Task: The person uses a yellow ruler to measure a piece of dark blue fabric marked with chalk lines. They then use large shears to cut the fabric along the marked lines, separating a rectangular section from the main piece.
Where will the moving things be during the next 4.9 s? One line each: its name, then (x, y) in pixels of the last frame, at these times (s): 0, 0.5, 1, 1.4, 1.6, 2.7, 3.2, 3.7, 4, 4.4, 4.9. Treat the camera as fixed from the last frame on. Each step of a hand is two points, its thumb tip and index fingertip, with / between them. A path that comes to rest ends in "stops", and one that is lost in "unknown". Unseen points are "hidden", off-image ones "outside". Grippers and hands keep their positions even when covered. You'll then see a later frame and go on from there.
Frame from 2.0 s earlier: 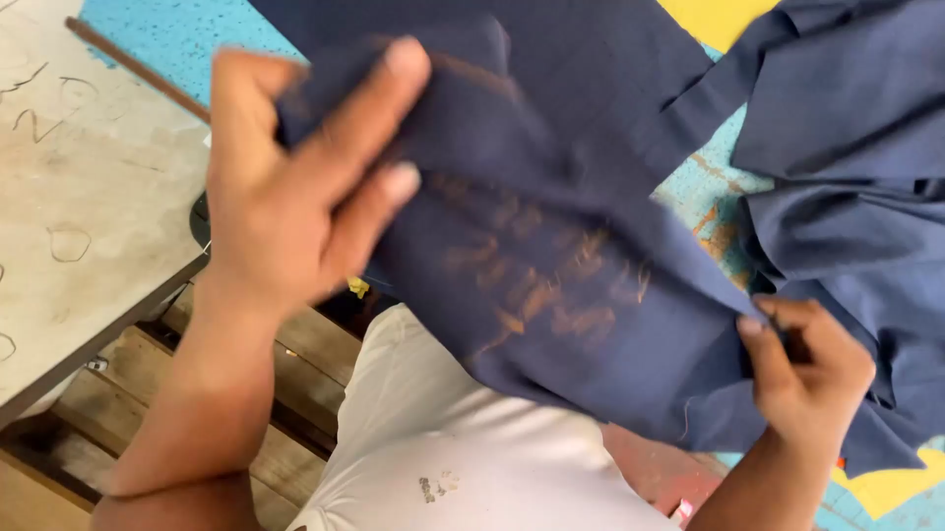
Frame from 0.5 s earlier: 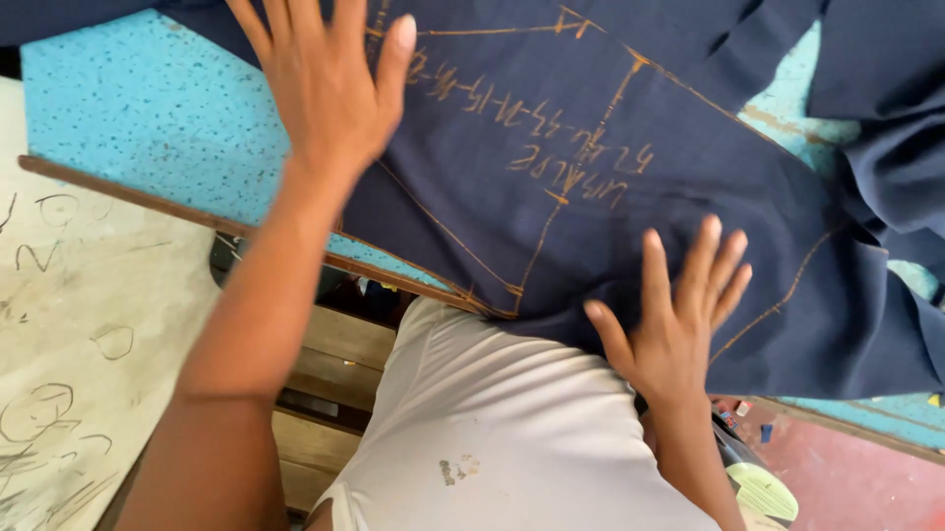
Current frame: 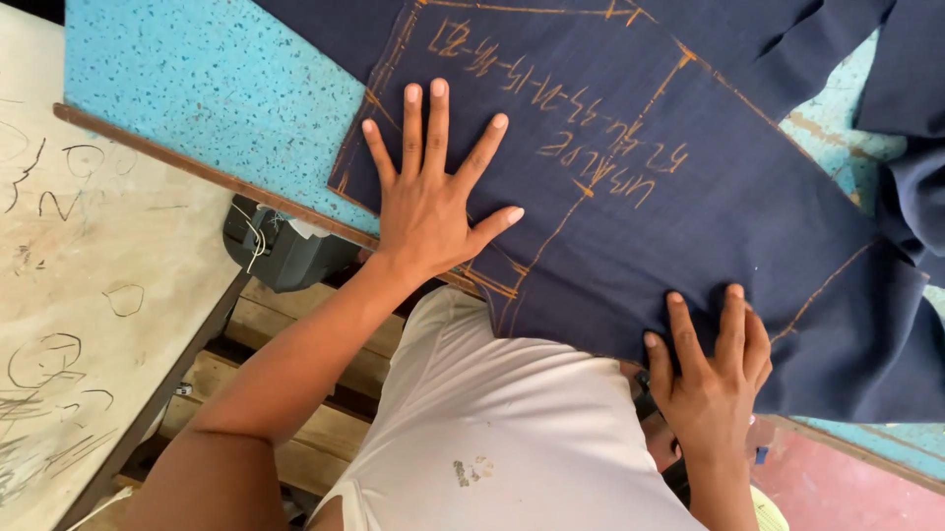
chalk-marked dark blue fabric panel: (620, 221) (647, 210) (651, 204) (695, 233) (659, 226) (664, 236) stops
yellow ruler: hidden hidden hidden outside outside hidden hidden hidden (586, 80) (563, 83) (567, 86)
left hand: (527, 208)/(502, 115) (531, 182)/(482, 95) (535, 188)/(487, 100) (600, 204)/(580, 118) (659, 241)/(670, 166) (650, 289)/(660, 171) (630, 288)/(642, 172) (628, 283)/(646, 167) (629, 283)/(645, 167) (633, 280)/(639, 162) (637, 283)/(641, 162)
right hand: (655, 331)/(675, 299) (686, 242)/(743, 189) (664, 218)/(740, 156) outside outside outside unknown

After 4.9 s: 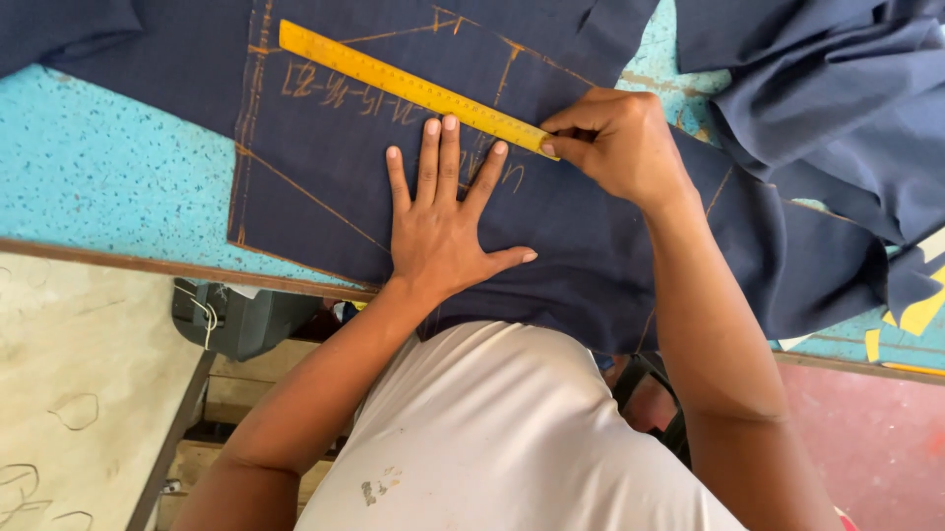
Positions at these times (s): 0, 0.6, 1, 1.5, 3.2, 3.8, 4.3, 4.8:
chalk-marked dark blue fabric panel: (546, 207) (546, 207) (546, 207) (546, 207) (546, 207) (534, 191) (525, 207) (525, 207)
yellow ruler: (418, 90) (424, 93) (433, 93) (433, 93) outside outside stops
left hand: (540, 252)/(503, 141) (539, 252)/(503, 141) (531, 239)/(500, 136) (376, 193)/(329, 143) (400, 198)/(350, 144) (435, 209)/(389, 159) (425, 211)/(380, 163) (433, 216)/(382, 165)
right hand: (549, 141)/(544, 132) (554, 142)/(586, 105) (561, 200)/(578, 156) (547, 189)/(563, 155) outside (895, 290)/(904, 294) (868, 293)/(899, 288) (877, 270)/(874, 234)

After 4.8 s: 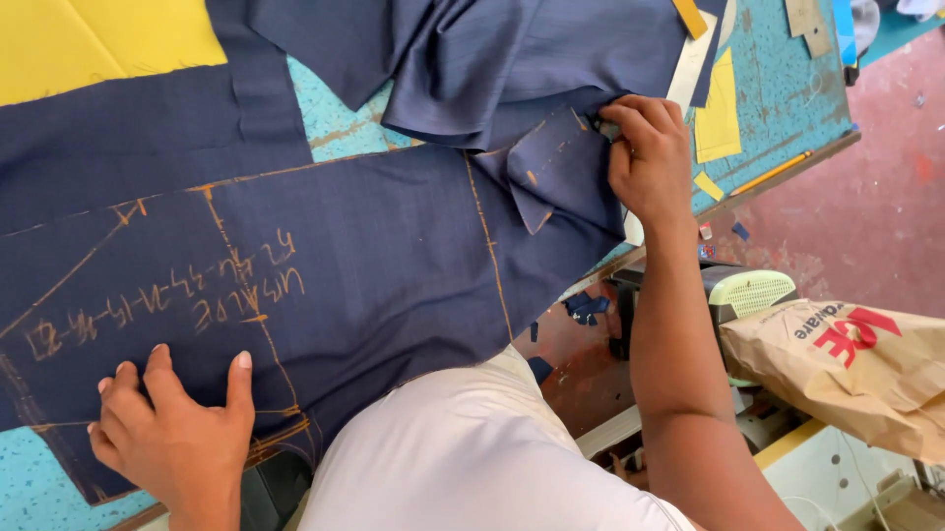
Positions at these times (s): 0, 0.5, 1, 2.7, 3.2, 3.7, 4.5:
chalk-marked dark blue fabric panel: (325, 288) (325, 288) (325, 288) (325, 288) (315, 292) (305, 297) (277, 326)
large black-handled shears: (605, 128) (605, 128) (605, 128) hidden hidden hidden (642, 129)
crumpled dark blue fabric scrap: (539, 62) (512, 47) outside hidden hidden (483, 183) hidden
left hand: (240, 357)/(156, 353) (235, 357)/(151, 357) (226, 357)/(148, 354) (99, 406)/(51, 416) unknown
right hand: (627, 140)/(602, 114) (521, 103)/outside outside unknown

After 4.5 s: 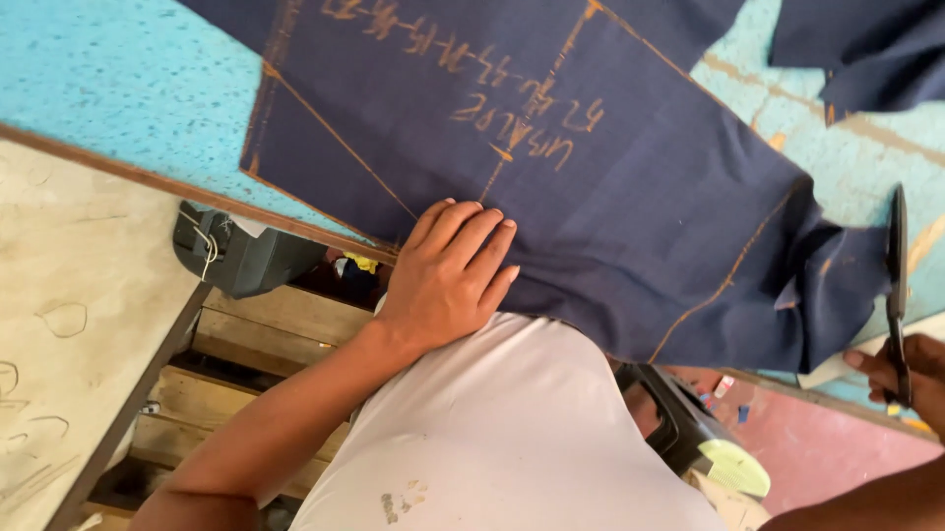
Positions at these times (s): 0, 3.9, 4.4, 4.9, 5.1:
chalk-marked dark blue fabric panel: (569, 184) (574, 180) (614, 209) stops
large black-handled shears: (896, 302) hidden hidden (940, 270) (878, 201)
left hand: (516, 262)/(510, 231) (265, 72)/(264, 81) (334, 80)/(299, 43) (548, 116)/(535, 78) (640, 129)/(652, 103)

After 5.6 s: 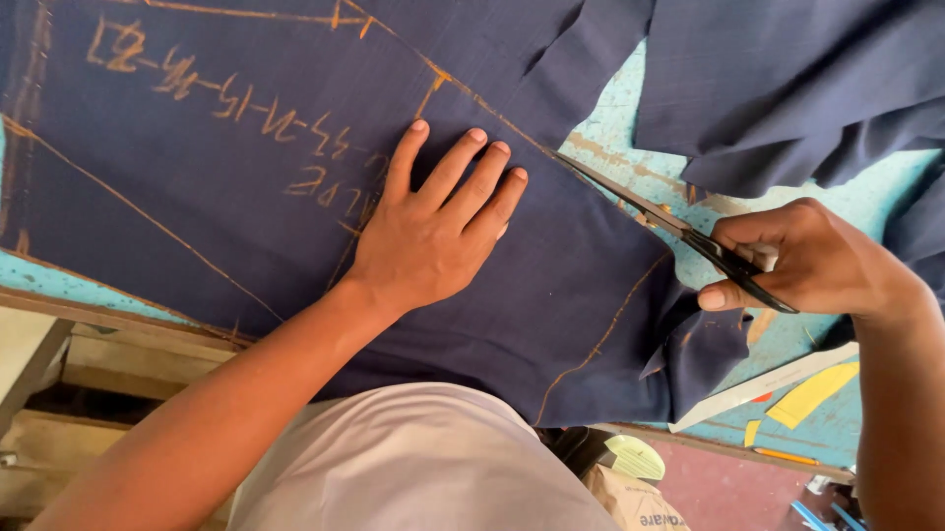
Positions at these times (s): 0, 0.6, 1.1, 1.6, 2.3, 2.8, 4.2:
large black-handled shears: (676, 226) (650, 222) (644, 218) (627, 213) (616, 200) (603, 195) (548, 146)
left hand: (507, 206)/(517, 177) (496, 197)/(516, 172) (497, 199)/(516, 171) (492, 197)/(515, 170) (484, 202)/(508, 169) (482, 203)/(506, 168) (477, 205)/(501, 166)
right hand: (703, 306)/(756, 284) (668, 296)/(735, 262) (662, 297)/(737, 259) (644, 291)/(719, 257) (631, 282)/(711, 247) (610, 276)/(686, 243) (564, 235)/(639, 196)

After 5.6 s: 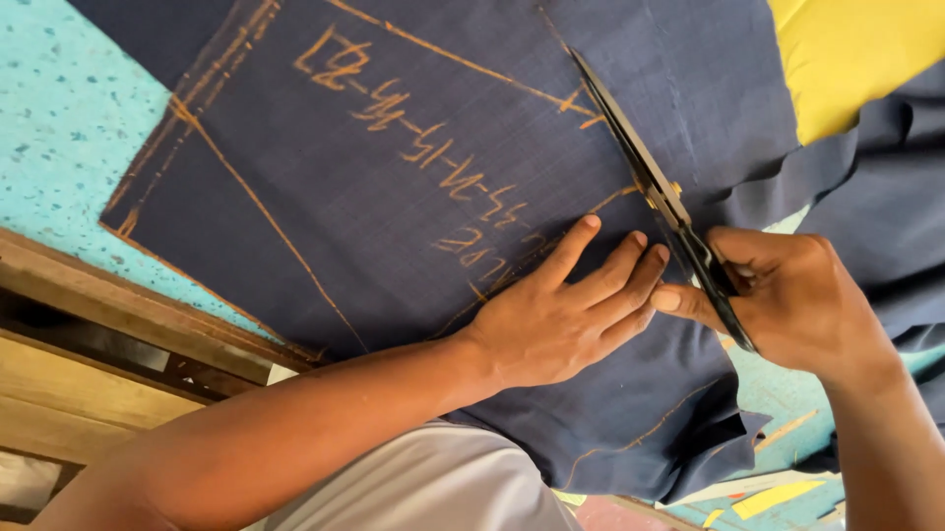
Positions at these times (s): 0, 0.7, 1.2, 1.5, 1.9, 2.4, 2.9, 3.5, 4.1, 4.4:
large black-handled shears: (666, 204) (650, 159) (637, 140) (660, 148) (666, 163) (632, 127) (632, 124) (619, 102) (600, 67) (585, 45)
right hand: (659, 300)/(746, 295) (640, 255)/(708, 263) (630, 244)/(730, 238) (669, 264)/(747, 256) (668, 277)/(777, 255) (630, 237)/(706, 240) (634, 234)/(691, 240) (619, 213)/(677, 224) (602, 185)/(699, 181) (586, 163)/(702, 148)

